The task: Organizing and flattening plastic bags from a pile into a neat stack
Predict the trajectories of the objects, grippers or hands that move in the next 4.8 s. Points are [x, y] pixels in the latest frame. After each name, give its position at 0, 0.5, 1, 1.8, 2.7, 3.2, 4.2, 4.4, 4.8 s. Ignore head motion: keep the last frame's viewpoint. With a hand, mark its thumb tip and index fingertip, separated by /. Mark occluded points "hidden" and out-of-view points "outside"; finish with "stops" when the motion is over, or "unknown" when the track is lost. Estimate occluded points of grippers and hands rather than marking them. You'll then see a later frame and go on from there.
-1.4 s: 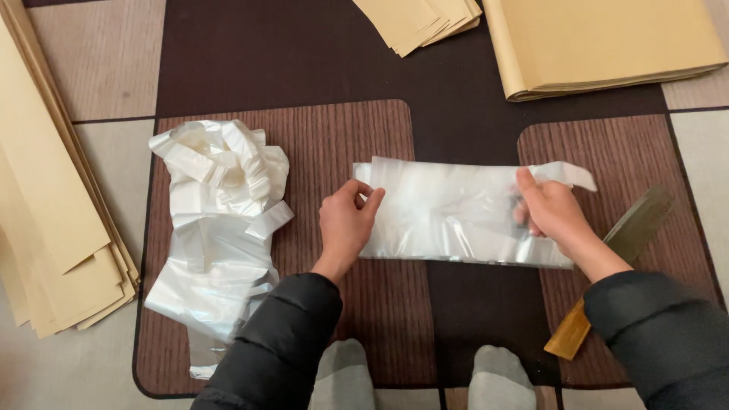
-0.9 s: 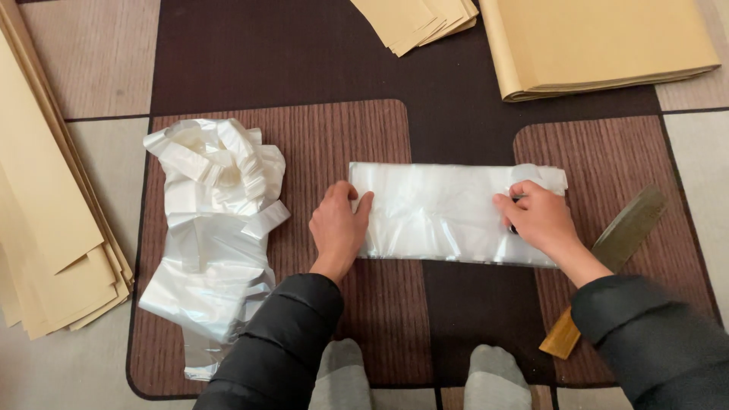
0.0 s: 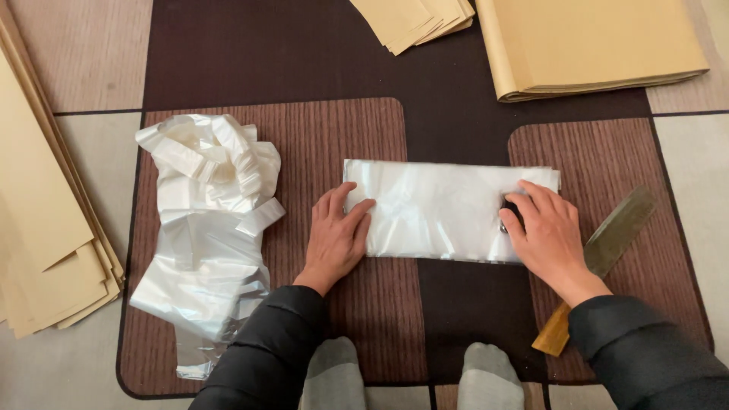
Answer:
translucent white plastic bag: [205, 345] [205, 345] [211, 347] [387, 328] [434, 224] [445, 211] stops
left hand: [366, 216]/[370, 205] [305, 258]/[300, 244] [269, 288]/[256, 287] [381, 336]/[379, 311] [356, 195]/[354, 204] [379, 180]/[369, 173] [369, 188]/[357, 159] [388, 218]/[386, 205] [389, 222]/[385, 207]
right hand: [503, 213]/[511, 197] [461, 228]/[460, 214] [409, 259]/[403, 251] [389, 257]/[383, 269] [538, 204]/[521, 204] [509, 202]/[512, 199] [537, 214]/[535, 209] [538, 219]/[539, 215] [475, 207]/[468, 182]

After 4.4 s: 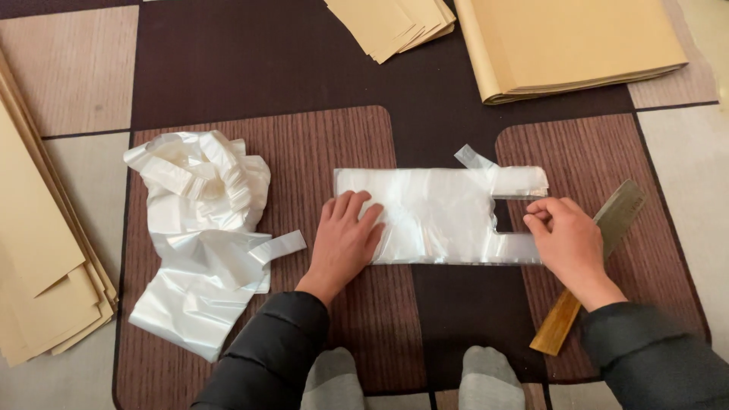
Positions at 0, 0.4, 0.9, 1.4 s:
left hand: [379, 225]/[376, 212] [380, 229]/[376, 214] [383, 230]/[378, 213] [365, 230]/[362, 210]
right hand: [529, 218]/[530, 214] [466, 210]/[458, 185] [543, 178]/[556, 184] [490, 219]/[493, 194]

